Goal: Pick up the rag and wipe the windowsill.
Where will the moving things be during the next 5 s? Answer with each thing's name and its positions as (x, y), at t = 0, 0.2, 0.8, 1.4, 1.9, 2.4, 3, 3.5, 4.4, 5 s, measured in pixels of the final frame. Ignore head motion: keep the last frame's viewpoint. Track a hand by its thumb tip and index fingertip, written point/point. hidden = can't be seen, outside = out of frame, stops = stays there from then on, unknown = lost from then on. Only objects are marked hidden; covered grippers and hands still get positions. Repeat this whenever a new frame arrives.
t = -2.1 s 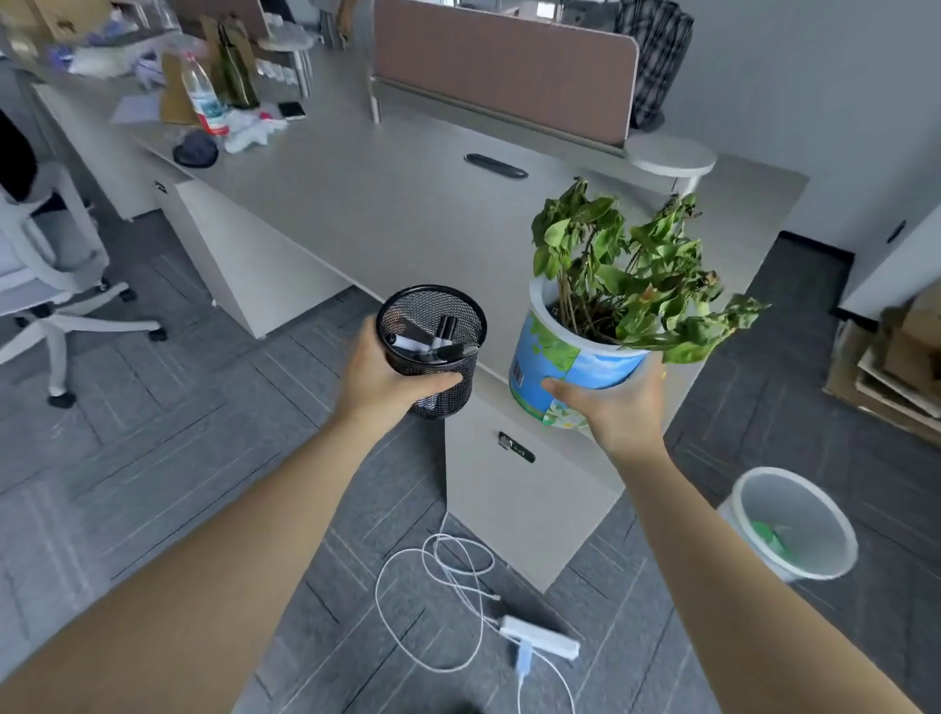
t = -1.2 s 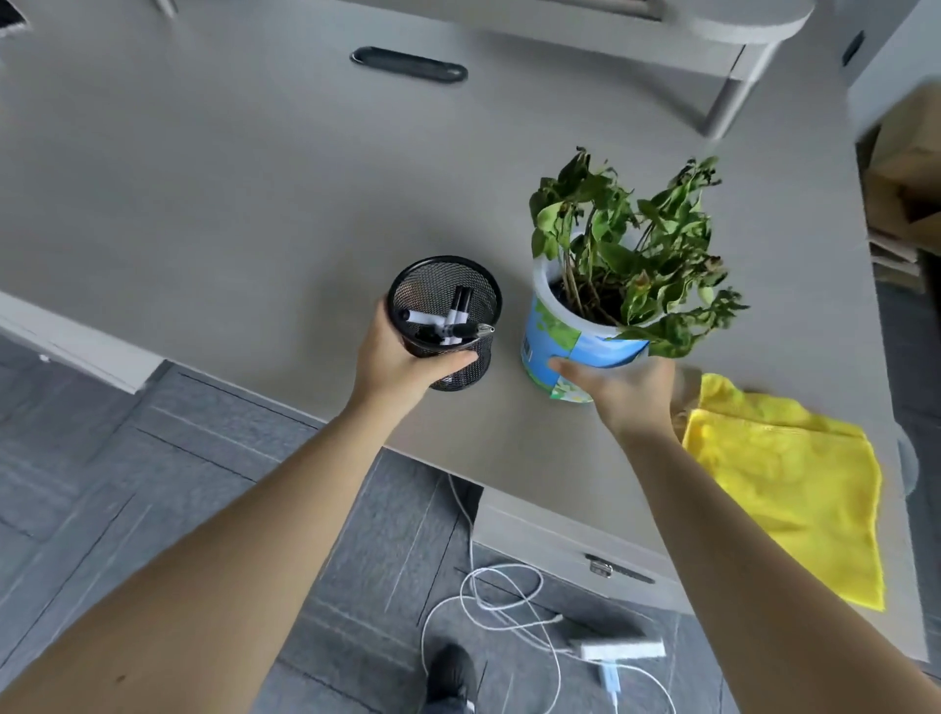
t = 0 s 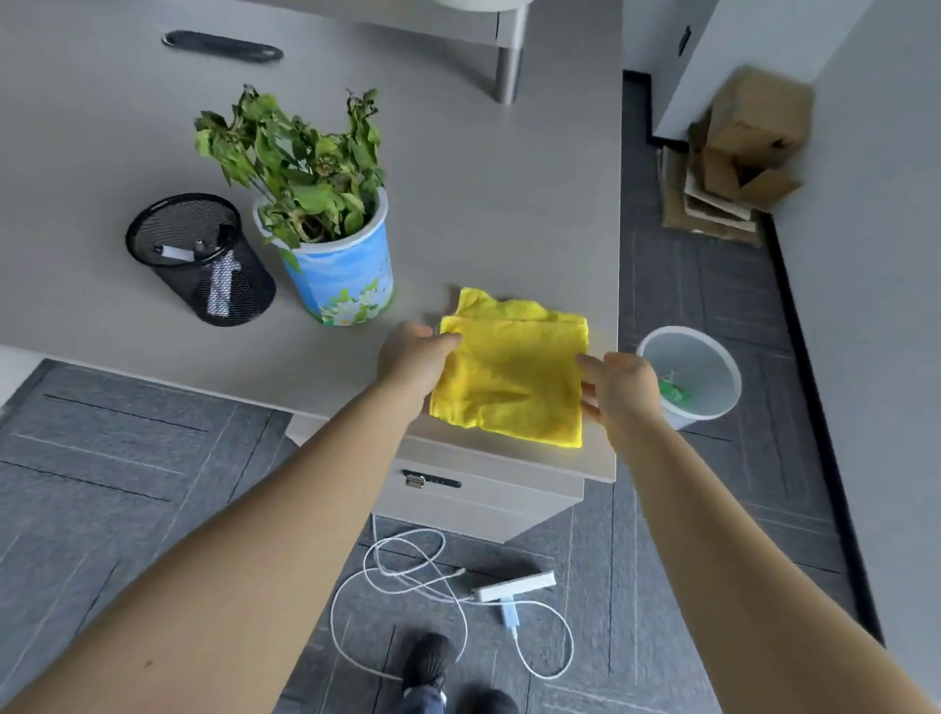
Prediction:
yellow rag: (512, 369) (511, 369) (703, 401) outside hidden outside outside outside outside outside
left hand: (470, 335)/(454, 339) (483, 337)/(455, 342) (653, 353)/(658, 355) outside unknown
right hand: (569, 360)/(579, 360) (556, 338)/(571, 360) (789, 362)/(782, 356) outside unknown

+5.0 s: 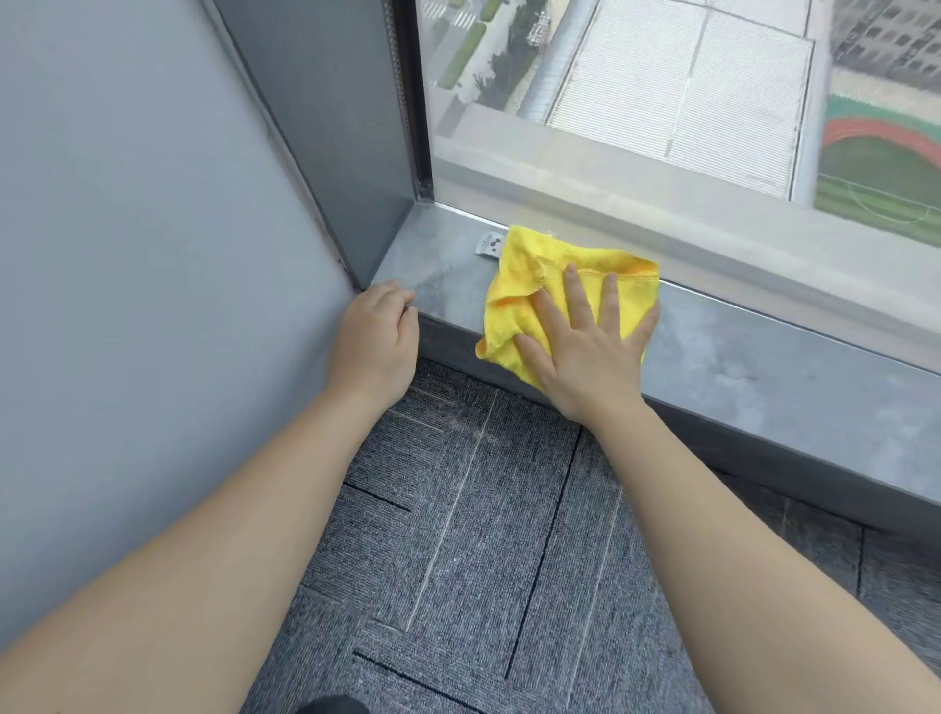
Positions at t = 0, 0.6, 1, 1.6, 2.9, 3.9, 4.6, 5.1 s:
yellow rag: (566, 302) (480, 255) (439, 261) (571, 295) (659, 343) (747, 372) (742, 360) (932, 429)
left hand: (410, 309)/(411, 299) (363, 283)/(369, 269) (355, 284)/(363, 271) (391, 256)/(402, 250) (518, 280)/(532, 273) (626, 316)/(625, 304) (661, 352)/(636, 314) (752, 396)/(722, 343)
right hand: (518, 331)/(534, 283) (446, 274)/(457, 223) (404, 289)/(393, 243) (507, 287)/(562, 249) (618, 356)/(633, 314) (696, 384)/(736, 332) (702, 369)/(719, 317) (857, 406)/outside

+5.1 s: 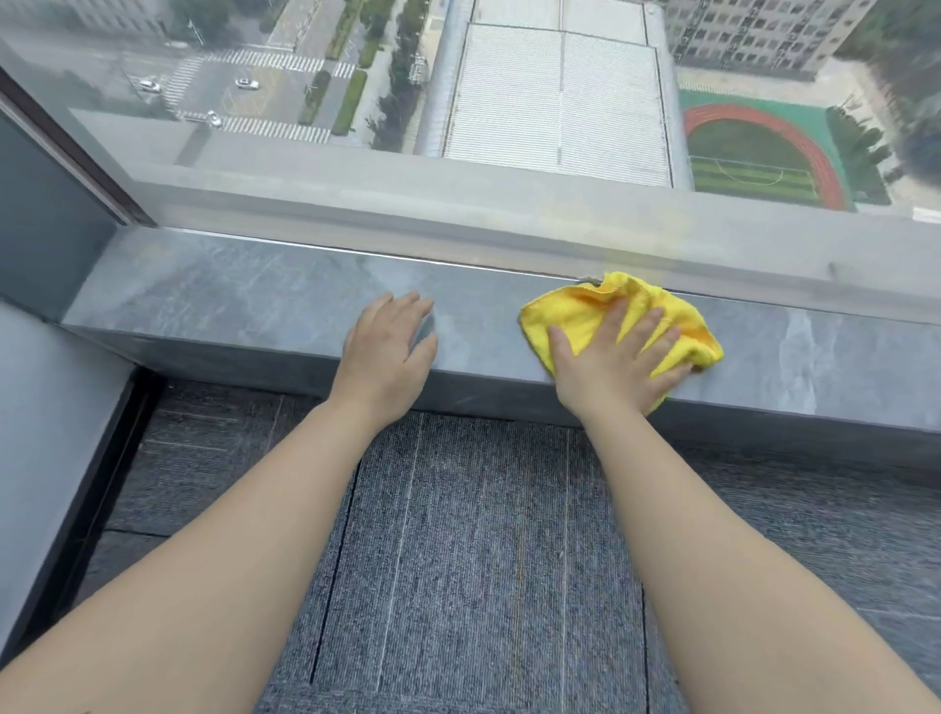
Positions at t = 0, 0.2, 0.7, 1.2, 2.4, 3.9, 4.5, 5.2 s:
yellow rag: (619, 331) (609, 319) (649, 341) (709, 334) (756, 356) (892, 352) outside outside
left hand: (434, 335)/(429, 297) (433, 333)/(428, 297) (557, 339)/(542, 305) (562, 355)/(546, 326) (642, 324)/(627, 316) (830, 363)/(774, 338) outside/(876, 358) outside
right hand: (555, 326)/(625, 299) (550, 302)/(618, 288) (624, 362)/(626, 316) (654, 314)/(711, 303) (724, 372)/(736, 330) (850, 356)/(872, 330) outside outside

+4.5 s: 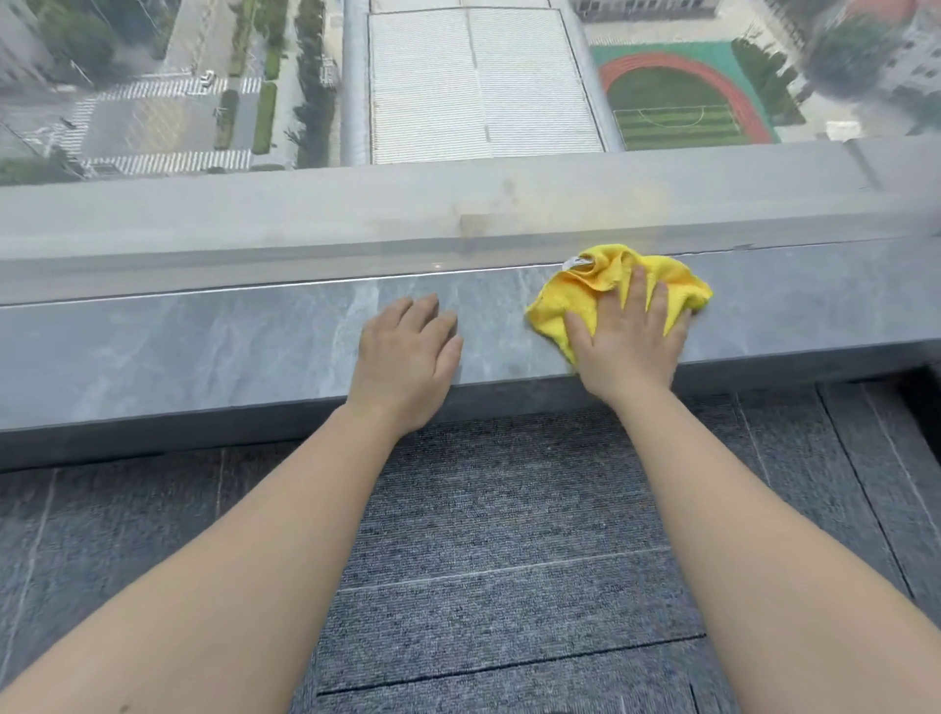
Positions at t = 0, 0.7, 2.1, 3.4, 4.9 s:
yellow rag: (617, 300) (666, 312) (750, 299) (919, 278) outside
left hand: (460, 336)/(452, 313) (553, 316)/(533, 295) (677, 294)/(648, 292) (797, 284)/(752, 271) outside/(898, 297)
right hand: (570, 314)/(608, 280) (633, 328)/(643, 292) (711, 307)/(723, 279) (879, 288)/(897, 261) outside

